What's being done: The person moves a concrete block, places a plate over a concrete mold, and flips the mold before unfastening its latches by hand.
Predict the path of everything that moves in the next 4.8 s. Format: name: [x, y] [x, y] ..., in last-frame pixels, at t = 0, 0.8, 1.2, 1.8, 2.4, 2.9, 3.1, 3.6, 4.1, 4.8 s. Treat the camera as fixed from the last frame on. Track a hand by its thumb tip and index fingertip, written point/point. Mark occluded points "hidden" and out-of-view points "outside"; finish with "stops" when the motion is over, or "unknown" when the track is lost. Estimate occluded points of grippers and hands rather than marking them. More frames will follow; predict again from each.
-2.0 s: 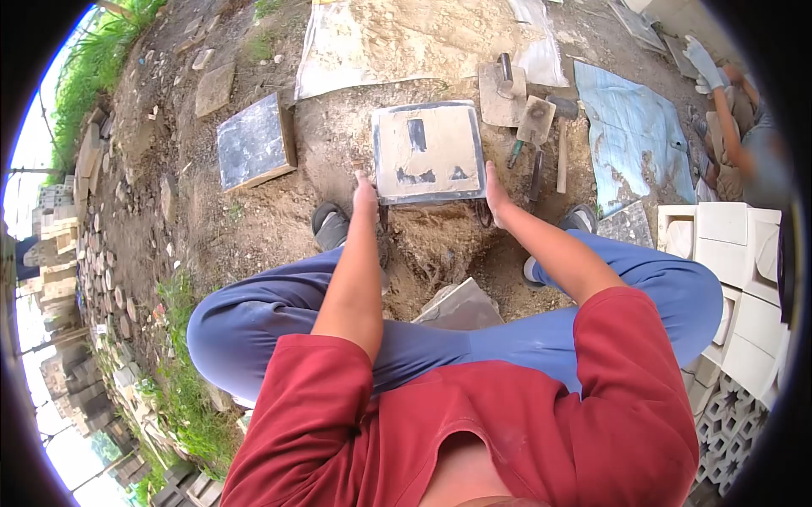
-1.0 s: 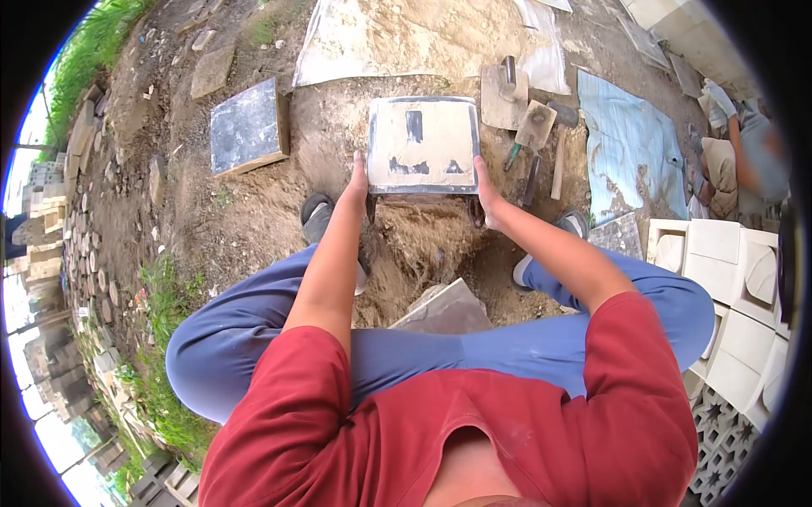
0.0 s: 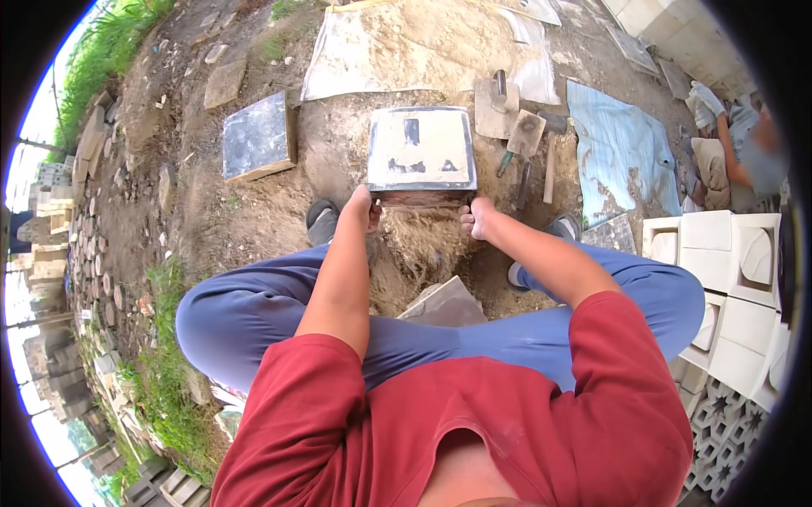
square cement-stained plate: [421, 148] [419, 123] [417, 104] [416, 103] [415, 105] [416, 114] [417, 110] [415, 110] [414, 118] [270, 148]
metal concrete block mold with latches: [422, 198] [418, 162] [414, 128] [413, 127] [416, 127] [412, 126] [413, 111] [409, 109] [406, 124] [237, 159]
left hand: [367, 188]/[378, 198] [343, 142]/[368, 171] [337, 119]/[362, 140] [347, 116]/[362, 141] [347, 108]/[350, 150] [364, 95]/[376, 123] [365, 93]/[376, 116] [368, 103]/[380, 126] [364, 127]/[383, 155] [219, 184]/[249, 201]
right hand: [474, 196]/[464, 201] [476, 169]/[470, 166] [478, 116]/[471, 131] [473, 111]/[468, 132] [468, 102]/[471, 129] [476, 110]/[459, 150] [471, 93]/[451, 132] [461, 94]/[452, 124] [464, 99]/[454, 127] [308, 104]/[309, 138]

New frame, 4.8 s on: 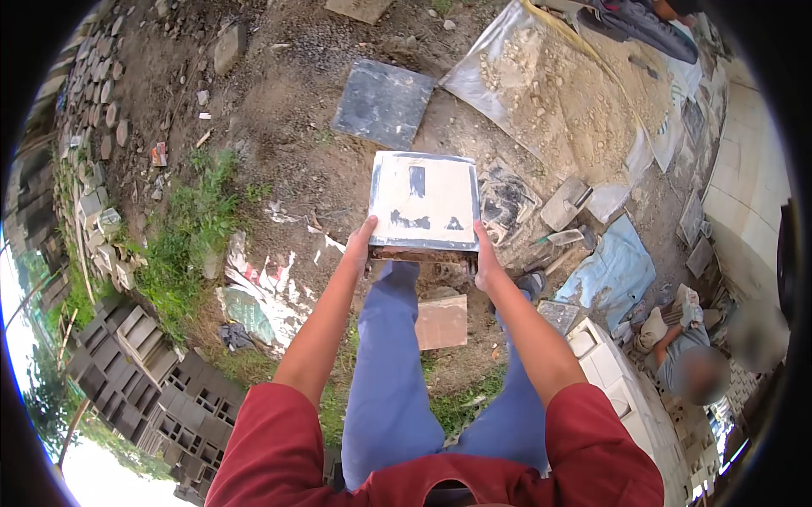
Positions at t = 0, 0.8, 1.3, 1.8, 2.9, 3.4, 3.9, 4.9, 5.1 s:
square cement-stained plate: [424, 200] [360, 164] [353, 181] [354, 182] [356, 175] [354, 175] [353, 168] [357, 150] [358, 149]
metal concrete block mold with latches: [422, 255] [353, 220] [338, 233] [340, 232] [343, 221] [342, 220] [339, 212] [344, 191] [346, 189]
left hand: [375, 216]/[385, 224] [305, 189]/[321, 199] [300, 190]/[316, 200] [303, 189]/[316, 200] [305, 180]/[318, 187] [305, 177]/[316, 182] [305, 170]/[315, 176] [310, 149]/[319, 164] [312, 148]/[321, 164]
right hand: [479, 221]/[461, 234] [412, 184]/[397, 203] [398, 204]/[384, 221] [398, 207]/[384, 223] [398, 199]/[384, 217] [396, 200]/[384, 219] [391, 194]/[383, 216] [395, 172]/[388, 195] [398, 168]/[392, 193]

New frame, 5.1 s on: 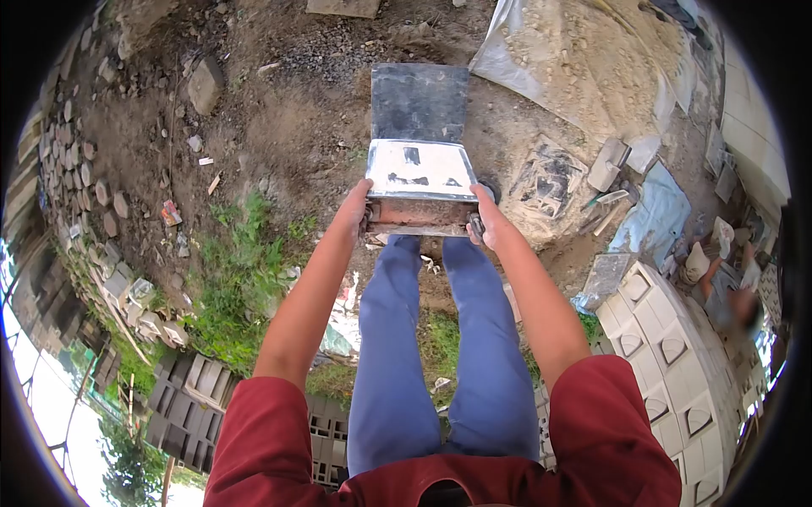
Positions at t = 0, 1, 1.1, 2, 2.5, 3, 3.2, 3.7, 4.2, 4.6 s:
square cement-stained plate: [420, 169] [421, 150] [422, 149] hidden hidden hidden hidden hidden hidden hidden
metal concrete block mold with latches: [420, 214] [426, 190] [426, 188] [427, 99] [428, 96] [427, 99] stops
left hand: [369, 180]/[381, 191] [329, 173]/[361, 179] [331, 170]/[362, 177] [382, 21]/[383, 36] [374, 41]/[380, 42] [361, 60]/[374, 54] [361, 59]/[376, 52] [362, 66]/[374, 59] [358, 72]/[368, 62] [357, 68]/[370, 65]
right hand: [472, 182]/[468, 207] [473, 202]/[483, 185] [476, 194]/[482, 184] [465, 30]/[467, 47] [469, 33]/[453, 47] [484, 41]/[444, 51] [486, 45]/[446, 52] [488, 50]/[446, 56] [481, 48]/[445, 57] [482, 45]/[445, 59]

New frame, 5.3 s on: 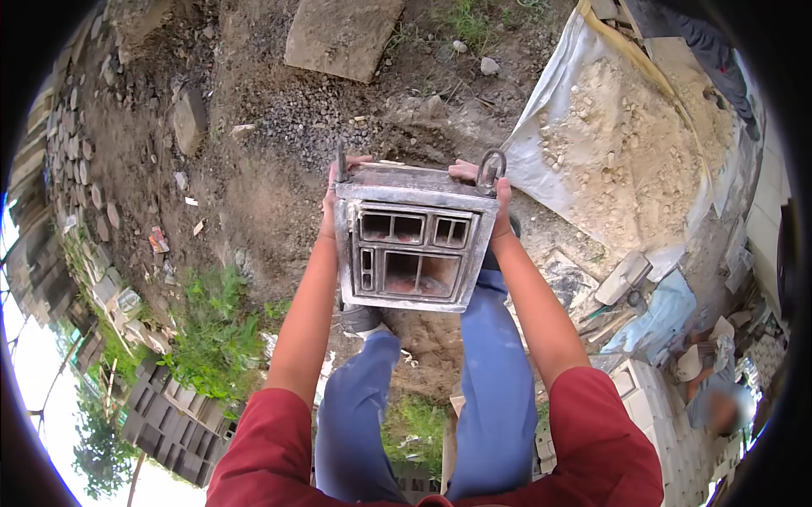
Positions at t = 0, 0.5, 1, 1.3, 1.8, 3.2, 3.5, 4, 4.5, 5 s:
left hand: [338, 178]/[358, 161] [334, 179]/[351, 160] [348, 196]/[349, 207] [346, 196]/[348, 200] [319, 224]/[335, 222] [350, 261]/[310, 234] [398, 237]/[345, 197] [418, 202]/[356, 190] [385, 218]/[322, 210] [369, 207]/[324, 205]
right hand: [506, 177]/[454, 176] [512, 185]/[470, 176] [471, 220]/[478, 209] [470, 220]/[477, 210] [407, 235]/[428, 183] [404, 284]/[404, 222] [492, 221]/[520, 195] [486, 182]/[484, 169] [513, 189]/[492, 180] [517, 194]/[510, 180]

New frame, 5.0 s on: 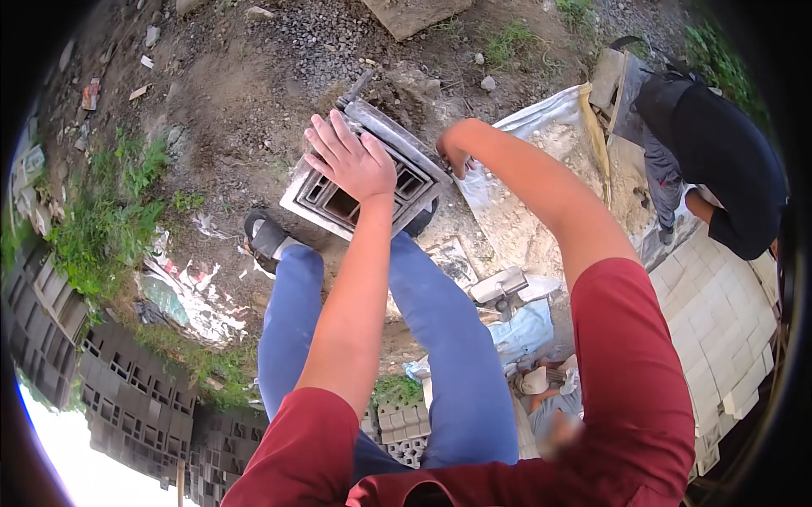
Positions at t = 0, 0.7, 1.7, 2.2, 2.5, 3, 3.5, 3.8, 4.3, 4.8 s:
metal concrete block mold with latches: [365, 175] [367, 173] [371, 172] [373, 171] [367, 171] [363, 171] [359, 171] [348, 172] [342, 175] [332, 171]
left hand: [368, 133]/[332, 113] [370, 125]/[332, 110] [374, 126]/[335, 111] [375, 126]/[337, 112] [372, 125]/[333, 111] [370, 124]/[330, 111] [364, 129]/[328, 113] [337, 140]/[311, 124] [312, 144]/[300, 142] [309, 143]/[301, 142]
right hand: [465, 179]/[461, 167] [457, 169]/[443, 165] [455, 164]/[443, 156] [458, 164]/[451, 160] [463, 165]/[454, 164] [460, 181]/[460, 173] [459, 167]/[456, 154] [377, 83]/[366, 72] [373, 102]/[372, 95] [373, 100]/[377, 96]

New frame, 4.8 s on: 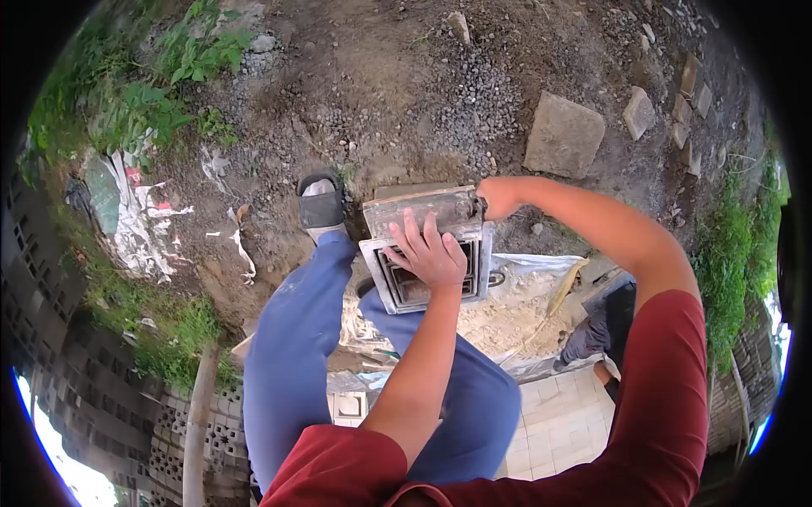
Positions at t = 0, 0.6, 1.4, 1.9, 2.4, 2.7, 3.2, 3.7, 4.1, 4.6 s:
metal concrete block mold with latches: [428, 251] [430, 262] [433, 267] [434, 268] [431, 262] [433, 263] [432, 265] [434, 265] [441, 264] [463, 292]
left hand: [446, 231]/[429, 214] [443, 236]/[428, 221] [448, 235]/[431, 224] [451, 235]/[433, 223] [451, 234]/[434, 223] [450, 233]/[433, 221] [449, 233]/[433, 223] [448, 233]/[432, 223] [451, 233]/[434, 222] [486, 251]/[482, 225]
right hand: [491, 216]/[491, 209] [489, 219]/[484, 207] [482, 196]/[484, 193] [497, 224]/[492, 197] [488, 219]/[486, 204] [493, 216]/[490, 200] [486, 218]/[485, 204] [492, 214]/[495, 201] [506, 214]/[511, 190] [515, 269]/[499, 267]

